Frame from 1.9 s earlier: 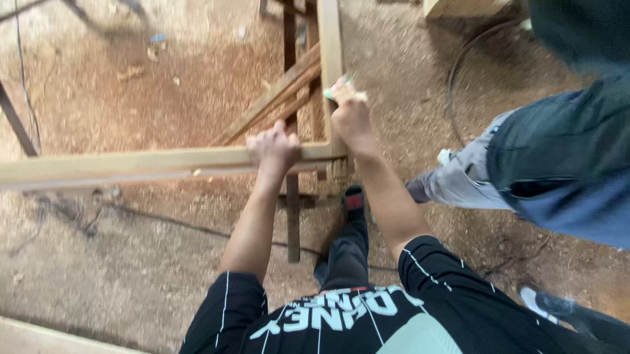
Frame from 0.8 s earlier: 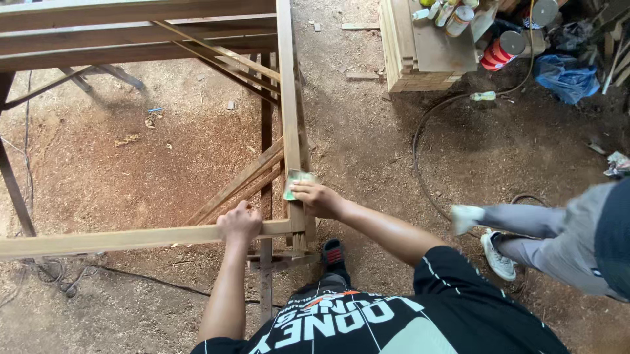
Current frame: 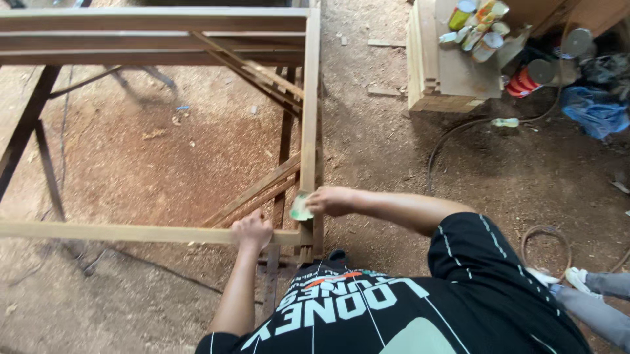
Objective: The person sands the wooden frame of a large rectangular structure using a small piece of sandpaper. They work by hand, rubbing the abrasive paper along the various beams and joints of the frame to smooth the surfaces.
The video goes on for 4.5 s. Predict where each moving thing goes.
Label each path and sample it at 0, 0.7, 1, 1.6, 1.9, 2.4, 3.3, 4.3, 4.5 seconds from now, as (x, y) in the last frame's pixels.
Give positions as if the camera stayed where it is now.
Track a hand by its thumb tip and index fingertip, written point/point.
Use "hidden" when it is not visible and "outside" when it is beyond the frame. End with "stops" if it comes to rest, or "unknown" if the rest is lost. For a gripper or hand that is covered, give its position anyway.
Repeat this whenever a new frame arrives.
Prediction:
small green-backed piece of sandpaper: (302, 206) (296, 209) (298, 208) (302, 189) (304, 169) (313, 147) (307, 143) (312, 77) (310, 62)
left hand: (263, 224)/(259, 223) (262, 225)/(259, 220) (263, 224)/(260, 224) (263, 224)/(261, 223) (276, 203)/(265, 199) (319, 166)/(294, 159) (324, 171)/(296, 160) (321, 166)/(294, 164) (319, 169)/(295, 169)
right hand: (314, 209)/(311, 211) (319, 221)/(296, 219) (315, 214)/(301, 211) (318, 190)/(302, 197) (320, 177)/(299, 180) (318, 163)/(306, 161) (325, 149)/(312, 156) (319, 79)/(312, 88) (319, 64)/(311, 75)

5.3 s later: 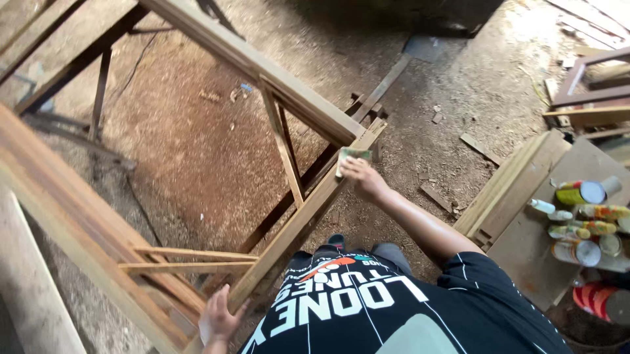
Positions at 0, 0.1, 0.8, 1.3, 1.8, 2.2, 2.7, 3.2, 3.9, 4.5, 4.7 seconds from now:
small green-backed piece of sandpaper: (352, 161) (350, 163) (366, 141) (361, 139) (347, 122) (327, 112) (318, 106) (318, 106) (341, 118) (330, 108) (320, 93)
left hand: (248, 303)/(226, 285) (244, 293)/(224, 280) (342, 165)/(333, 158) (329, 162)/(319, 158) (328, 162)/(320, 160) (328, 162)/(320, 159) (329, 160)/(323, 157) (330, 162)/(323, 159) (380, 122)/(354, 119) (359, 115)/(330, 126) (360, 121)/(332, 125)
right hand: (357, 174)/(341, 170) (360, 174)/(341, 176) (369, 160)/(353, 149) (383, 150)/(361, 152) (360, 133)/(346, 130) (342, 121)/(332, 119) (332, 116)/(323, 113) (330, 114)/(322, 111) (357, 126)/(340, 125) (351, 108)/(331, 111) (338, 93)/(322, 102)

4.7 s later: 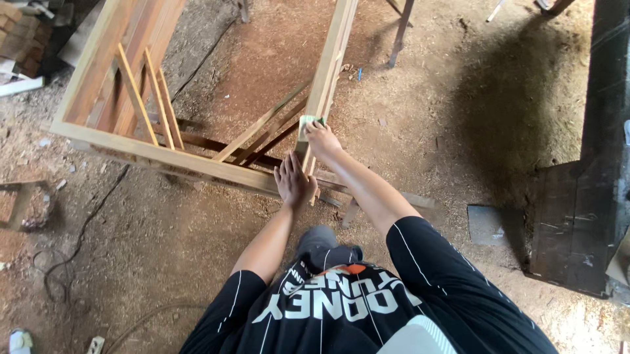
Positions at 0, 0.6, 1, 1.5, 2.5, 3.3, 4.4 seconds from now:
small green-backed piece of sandpaper: (311, 126) (309, 123) (328, 114) (330, 97) (309, 69) (313, 89) (304, 113)
left hand: (308, 177)/(289, 152) (307, 176)/(290, 151) (311, 178)/(291, 153) (307, 177)/(298, 151) (306, 171)/(295, 148) (279, 153)/(283, 156) (280, 154)/(283, 159)
right hand: (319, 142)/(306, 132) (319, 140)/(306, 134) (336, 126)/(320, 120) (342, 103)/(332, 103) (324, 73)/(319, 68) (320, 92)/(313, 92) (313, 127)/(301, 130)

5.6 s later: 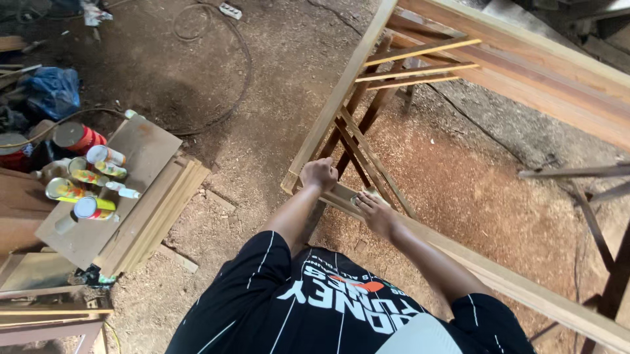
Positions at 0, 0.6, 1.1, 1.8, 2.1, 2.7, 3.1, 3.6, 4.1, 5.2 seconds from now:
small green-backed piece of sandpaper: (366, 199) (370, 196) (384, 207) (395, 208) (405, 218) (395, 211) (411, 218) (414, 220) (407, 215) (395, 208)
left hand: (332, 167)/(329, 171) (336, 167)/(335, 160) (362, 178)/(357, 174) (365, 181)/(358, 179) (365, 181)/(359, 180) (365, 181)/(361, 183) (366, 184)/(361, 184) (366, 184)/(363, 184) (366, 183)/(361, 183) (379, 214)/(350, 197)
right hand: (365, 210)/(357, 200) (363, 205)/(355, 198) (376, 219)/(374, 208) (392, 224)/(386, 216) (403, 229)/(396, 221) (391, 221)/(384, 209) (402, 228)/(397, 219) (407, 232)/(399, 218) (404, 228)/(395, 218) (392, 217)/(385, 206)

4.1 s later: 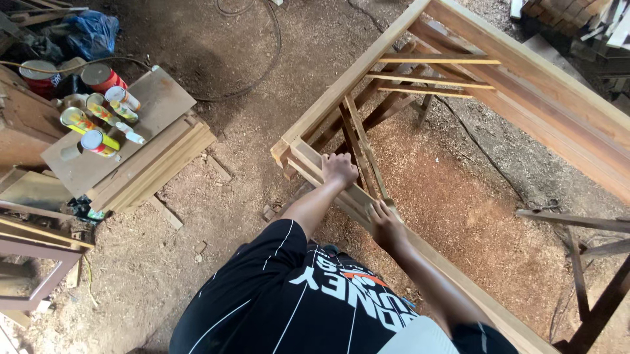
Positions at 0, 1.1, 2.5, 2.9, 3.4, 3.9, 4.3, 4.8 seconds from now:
small green-backed piece of sandpaper: (383, 206) (374, 198) (411, 233) (433, 251) (437, 253) (426, 241) (417, 237) (421, 237)
left hand: (351, 165)/(347, 165) (355, 194)/(332, 172) (384, 221)/(352, 193) (383, 217)/(352, 188) (381, 219)/(351, 190) (380, 219)/(353, 189) (377, 220)/(353, 189) (378, 214)/(346, 187)
right hand: (377, 217)/(372, 206) (370, 205)/(366, 194) (402, 239)/(398, 235) (422, 261)/(419, 244) (428, 261)/(421, 246) (411, 251)/(409, 238) (404, 247)/(399, 235) (404, 243)/(400, 230)

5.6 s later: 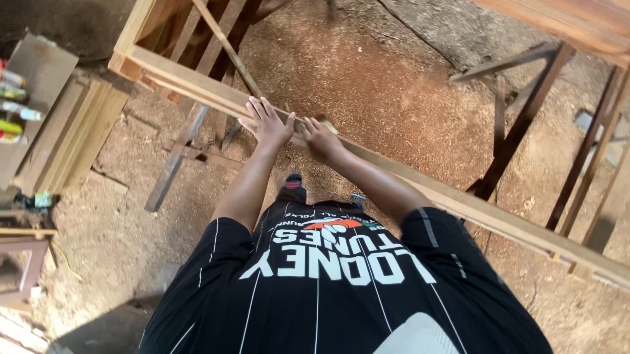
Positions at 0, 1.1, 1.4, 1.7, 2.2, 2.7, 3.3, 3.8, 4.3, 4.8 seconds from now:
small green-backed piece of sandpaper: (320, 126) (332, 133) (357, 148) (355, 143) (356, 143) (369, 148) (414, 169) (410, 170) (404, 166) (386, 159)
left hand: (293, 115)/(260, 97) (303, 132)/(265, 99) (307, 135)/(267, 100) (320, 124)/(290, 91) (340, 117)/(330, 118) (336, 117)/(330, 117) (335, 121)/(331, 125) (338, 123)/(332, 127) stops
right hand: (311, 140)/(304, 124) (326, 146)/(320, 135) (347, 166)/(341, 150) (346, 157)/(341, 147) (347, 156)/(344, 143) (359, 159)/(355, 146) (404, 177)/(393, 168) (398, 182)/(392, 169) (390, 177)/(385, 169) (375, 170)/(365, 158)

